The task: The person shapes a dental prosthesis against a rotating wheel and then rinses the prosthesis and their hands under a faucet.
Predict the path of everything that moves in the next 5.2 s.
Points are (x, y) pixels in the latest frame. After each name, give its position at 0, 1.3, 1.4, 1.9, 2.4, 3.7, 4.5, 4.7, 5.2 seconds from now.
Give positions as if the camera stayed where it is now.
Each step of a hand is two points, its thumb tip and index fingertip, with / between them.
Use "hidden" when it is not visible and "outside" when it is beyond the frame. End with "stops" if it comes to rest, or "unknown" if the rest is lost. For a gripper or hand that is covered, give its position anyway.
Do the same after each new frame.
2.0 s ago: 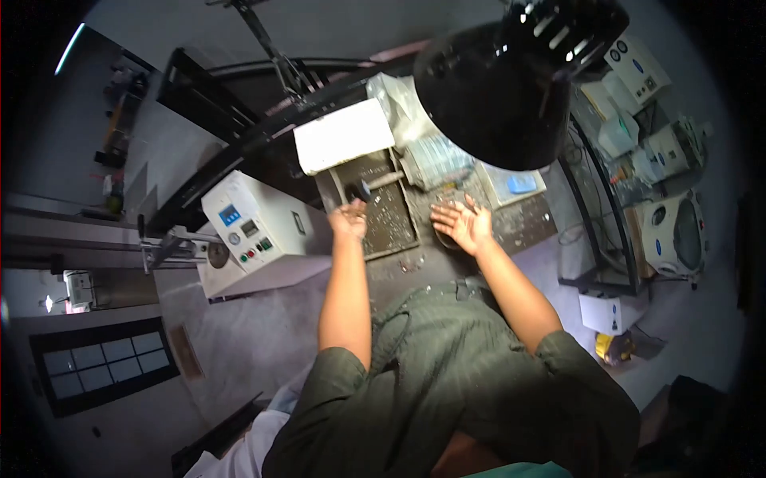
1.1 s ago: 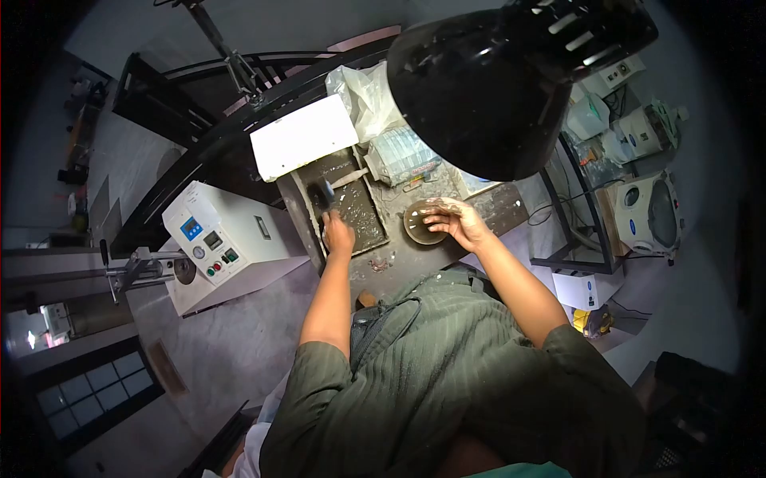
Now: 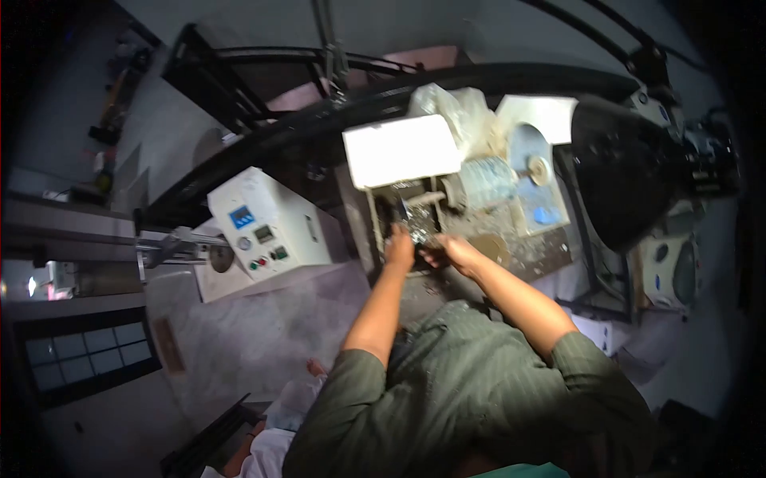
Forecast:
left hand: (404, 248)/(402, 229) (412, 235)/(410, 233) (408, 234)/(406, 233) (401, 231)/(402, 228) (406, 224)/(406, 221) (401, 225)/(404, 223) stops
right hand: (438, 235)/(426, 245) (425, 228)/(429, 231) (422, 227)/(426, 229) (416, 229)/(417, 225) (419, 218)/(418, 216) (424, 208)/(421, 212) (425, 209)/(424, 211) (421, 212)/(420, 213) (414, 219)/(413, 216)

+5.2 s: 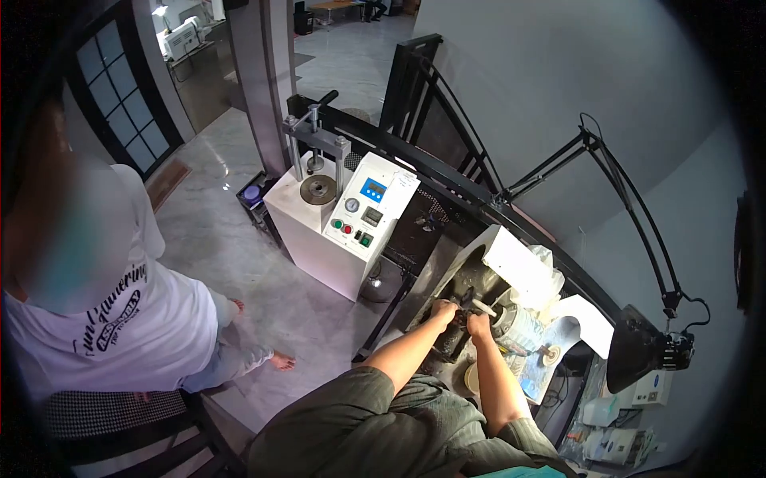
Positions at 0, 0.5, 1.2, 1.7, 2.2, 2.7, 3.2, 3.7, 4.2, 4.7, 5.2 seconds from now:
small pink dental prosthesis: (462, 312) (463, 314) (465, 309) (466, 310) (457, 308) (461, 310) (462, 311) (460, 321) (458, 320) (451, 323) (438, 323)
left hand: (455, 305)/(455, 309) (454, 306)/(453, 311) (458, 306)/(458, 310) (458, 303)/(457, 308) (449, 303)/(450, 306) (458, 304)/(460, 309) (460, 307)/(461, 310) (453, 315)/(455, 320) (453, 316)/(452, 323) (447, 322)/(443, 322) (439, 322)/(433, 323)
right hand: (469, 312)/(467, 311) (466, 313)/(464, 313) (472, 312)/(472, 303) (471, 309)/(470, 302) (465, 308)/(466, 304) (466, 310)/(468, 311) (469, 313)/(470, 312) (464, 321)/(465, 320) (461, 323)/(462, 320) (459, 330)/(462, 322) (448, 351)/(455, 337)

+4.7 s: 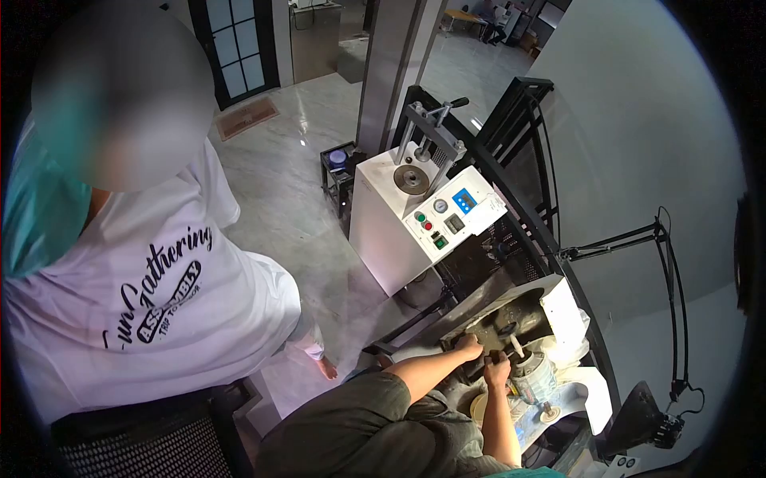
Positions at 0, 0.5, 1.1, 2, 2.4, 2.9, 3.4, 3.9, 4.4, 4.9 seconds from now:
small pink dental prosthesis: (482, 349) (473, 344) (475, 334) (445, 386) (437, 379) (442, 376) (417, 372) (389, 322) (394, 260) (367, 176)
curved pink denture: hidden hidden hidden (439, 375) (439, 375) (439, 375) (441, 381) (443, 380) (426, 310) (399, 212)
left hand: (479, 346)/(475, 345) (474, 343)/(468, 341) (472, 333)/(467, 330) (447, 380)/(448, 378) (444, 375)/(445, 376) (444, 371)/(447, 371) (420, 362)/(424, 362) (386, 306)/(395, 313) (396, 247)/(399, 252) (369, 166)/(375, 173)
right hand: (489, 357)/(494, 351) (472, 372)/(482, 362) (445, 397)/(466, 379) (514, 410)/(507, 399) (507, 397)/(505, 383) (483, 418)/(481, 407) (450, 395)/(450, 388) (443, 390)/(456, 382) (447, 381)/(453, 377) (395, 197)/(399, 189)

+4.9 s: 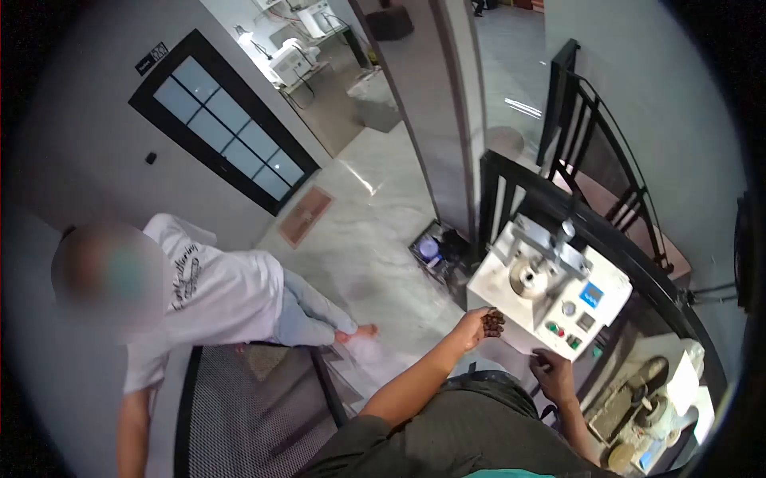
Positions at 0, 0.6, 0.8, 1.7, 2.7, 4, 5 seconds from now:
small pink dental prosthesis: (492, 323) (346, 184) (333, 160) (336, 62) (310, 48) (268, 72) hidden
curved pink denture: (537, 360) (356, 179) (327, 147) (362, 58) (316, 41) (257, 73) hidden
left hand: (490, 308)/(499, 315) (345, 177)/(357, 172) (331, 157)/(335, 154) (335, 60)/(333, 61) (307, 49)/(309, 48) (265, 74)/(266, 73) (273, 98)/(274, 100)
right hand: (537, 368)/(538, 353) (345, 182)/(341, 176) (320, 143)/(318, 136) (351, 53)/(352, 52) (313, 36)/(310, 36) (255, 70)/(252, 69) (268, 91)/(268, 91)

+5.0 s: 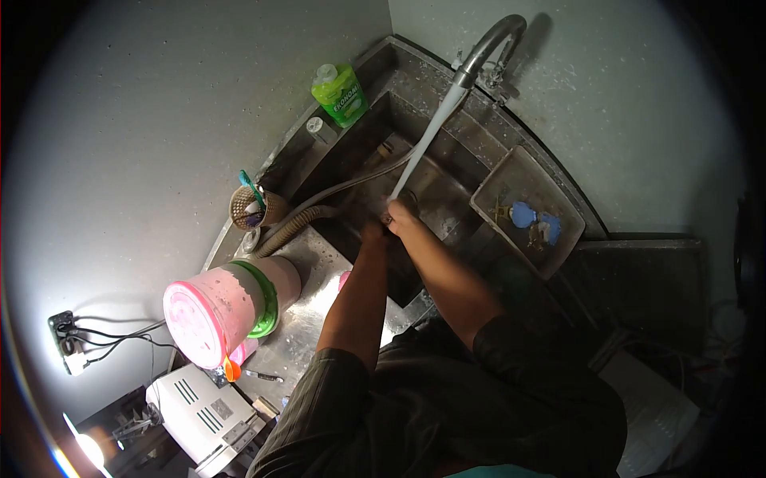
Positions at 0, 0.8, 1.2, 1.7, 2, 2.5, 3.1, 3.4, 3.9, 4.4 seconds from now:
curved pink denture: hidden (380, 211) (407, 206) (381, 210) (403, 213) (391, 192) (405, 197) (401, 195) (427, 180) (387, 202)
left hand: (372, 212)/(377, 207) (368, 214)/(374, 208) (383, 204)/(388, 199) (367, 215)/(370, 210) (378, 212)/(382, 205) (391, 207)/(397, 204) (399, 220)/(404, 217) (390, 211)/(394, 210) (401, 189)/(401, 189) (385, 217)/(383, 214)
right hand: (388, 198)/(384, 198) (388, 213)/(386, 207) (408, 196)/(407, 193) (381, 198)/(379, 199) (402, 197)/(400, 201) (390, 188)/(388, 191) (407, 189)/(406, 188) (407, 186)/(410, 182) (433, 178)/(431, 176) (387, 190)/(385, 194)

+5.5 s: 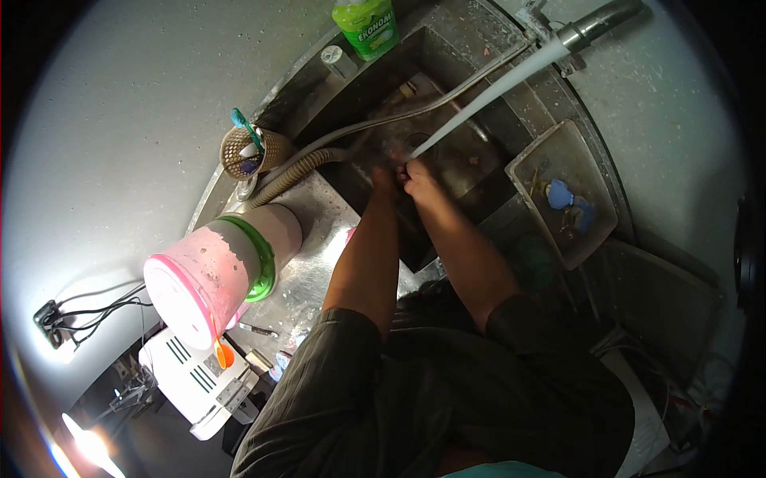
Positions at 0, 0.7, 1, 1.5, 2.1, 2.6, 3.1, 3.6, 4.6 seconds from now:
small pink dental prosthesis: hidden hidden hidden hidden hidden hidden hidden (347, 267) (293, 450)
curved pink denture: (399, 160) (431, 134) (403, 146) (491, 112) (557, 50) (443, 160) (450, 186) (395, 232) (286, 452)
left hand: (388, 157)/(397, 151) (385, 139)/(418, 140) (364, 154)/(398, 144) (416, 146)/(414, 160) (401, 158)/(410, 158) (402, 162)/(408, 191) (404, 193)/(403, 216) (308, 247)/(369, 239) (284, 451)/(283, 441)
right hand: (401, 156)/(397, 154) (434, 135)/(432, 134) (407, 141)/(403, 137) (496, 111)/(491, 109) (567, 58)/(562, 53) (450, 156)/(445, 154) (453, 182)/(448, 179) (406, 240)/(402, 231) (291, 456)/(288, 450)

